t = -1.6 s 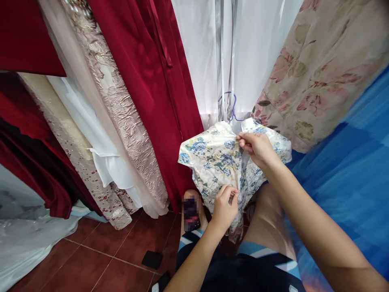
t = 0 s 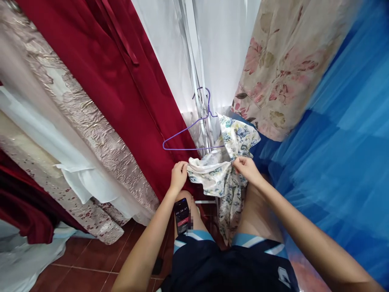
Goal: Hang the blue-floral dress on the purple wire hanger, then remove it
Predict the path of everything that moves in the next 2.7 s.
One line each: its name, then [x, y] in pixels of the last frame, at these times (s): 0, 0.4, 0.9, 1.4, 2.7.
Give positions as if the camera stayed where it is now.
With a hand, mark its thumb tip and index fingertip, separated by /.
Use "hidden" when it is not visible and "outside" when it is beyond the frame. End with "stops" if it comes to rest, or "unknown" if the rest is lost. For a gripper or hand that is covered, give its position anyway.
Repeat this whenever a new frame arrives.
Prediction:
blue-floral white dress: [230, 170] [233, 174] [239, 199] [243, 210] [203, 179]
left hand: [185, 163]/[188, 165] [221, 162]/[226, 163] [235, 172]/[242, 177] [213, 197]/[218, 197] [172, 148]/[166, 153]
right hand: [233, 164]/[236, 170] [237, 167]/[239, 171] [234, 195]/[233, 199] [250, 197]/[242, 180] [228, 155]/[228, 156]

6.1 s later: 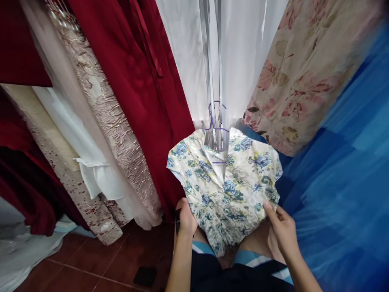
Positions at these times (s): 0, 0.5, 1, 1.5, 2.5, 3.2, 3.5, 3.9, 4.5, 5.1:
blue-floral white dress: [224, 187] [218, 181] [216, 180] [216, 174] [213, 175] [225, 189] [215, 209] [243, 214] [226, 184] [224, 170]
left hand: [196, 193]/[197, 188] [211, 204]/[207, 193] [218, 200]/[219, 195] [224, 208]/[228, 210] [186, 126]/[189, 128] [191, 165]/[191, 168] [222, 171]/[222, 175] unknown
right hand: [265, 205]/[264, 201] [221, 191]/[222, 196] [220, 197]/[221, 206] [223, 138]/[223, 139] [222, 160]/[229, 165] [230, 186]/[236, 192] [224, 197]/[216, 188] [240, 173]/[240, 171] [235, 141]/[235, 141] [240, 141]/[239, 142]

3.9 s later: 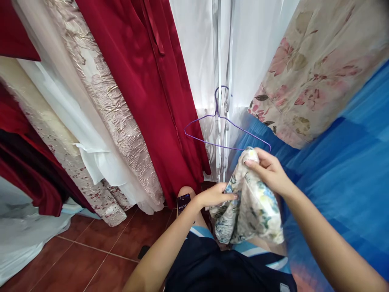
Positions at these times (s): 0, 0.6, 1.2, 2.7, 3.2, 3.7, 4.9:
blue-floral white dress: [248, 204] [229, 175] [228, 161] hidden hidden [228, 170] [231, 168]
purple wire hanger: [222, 132] [222, 132] [222, 132] hidden hidden [230, 130] [230, 130]
right hand: [247, 164]/[246, 162] [242, 131]/[241, 131] [247, 131]/[245, 133] [248, 220]/[236, 214] [240, 205]/[232, 211] [227, 191]/[225, 191] [236, 188]/[234, 190]

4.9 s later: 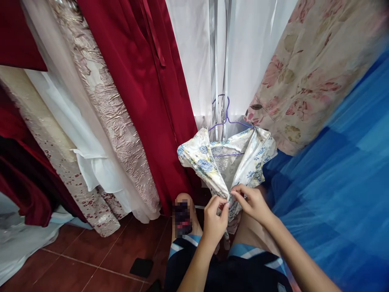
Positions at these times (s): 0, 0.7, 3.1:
blue-floral white dress: [229, 174] [223, 169] [247, 216]
left hand: [227, 204]/[228, 207] [221, 217]/[224, 220] unknown
right hand: [234, 194]/[232, 196] [232, 130]/[234, 134] [270, 186]/[267, 183]

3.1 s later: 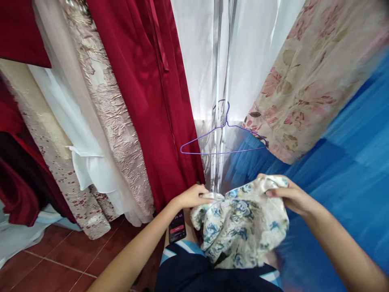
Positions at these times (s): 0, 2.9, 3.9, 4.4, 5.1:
blue-floral white dress: [242, 223] hidden hidden [209, 190] [213, 185]

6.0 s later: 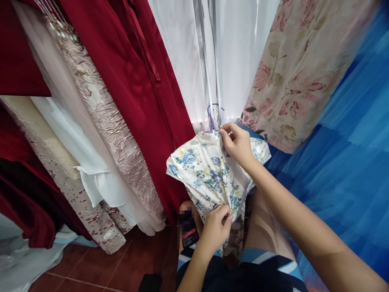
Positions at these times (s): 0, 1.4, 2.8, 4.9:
blue-floral white dress: [218, 174] [220, 169] [252, 187] hidden
left hand: [231, 217]/[230, 221] [171, 149]/[172, 149] [227, 193]/[226, 196] unknown
right hand: [222, 133]/[220, 135] [230, 170]/[232, 176] [259, 142]/[258, 141] unknown

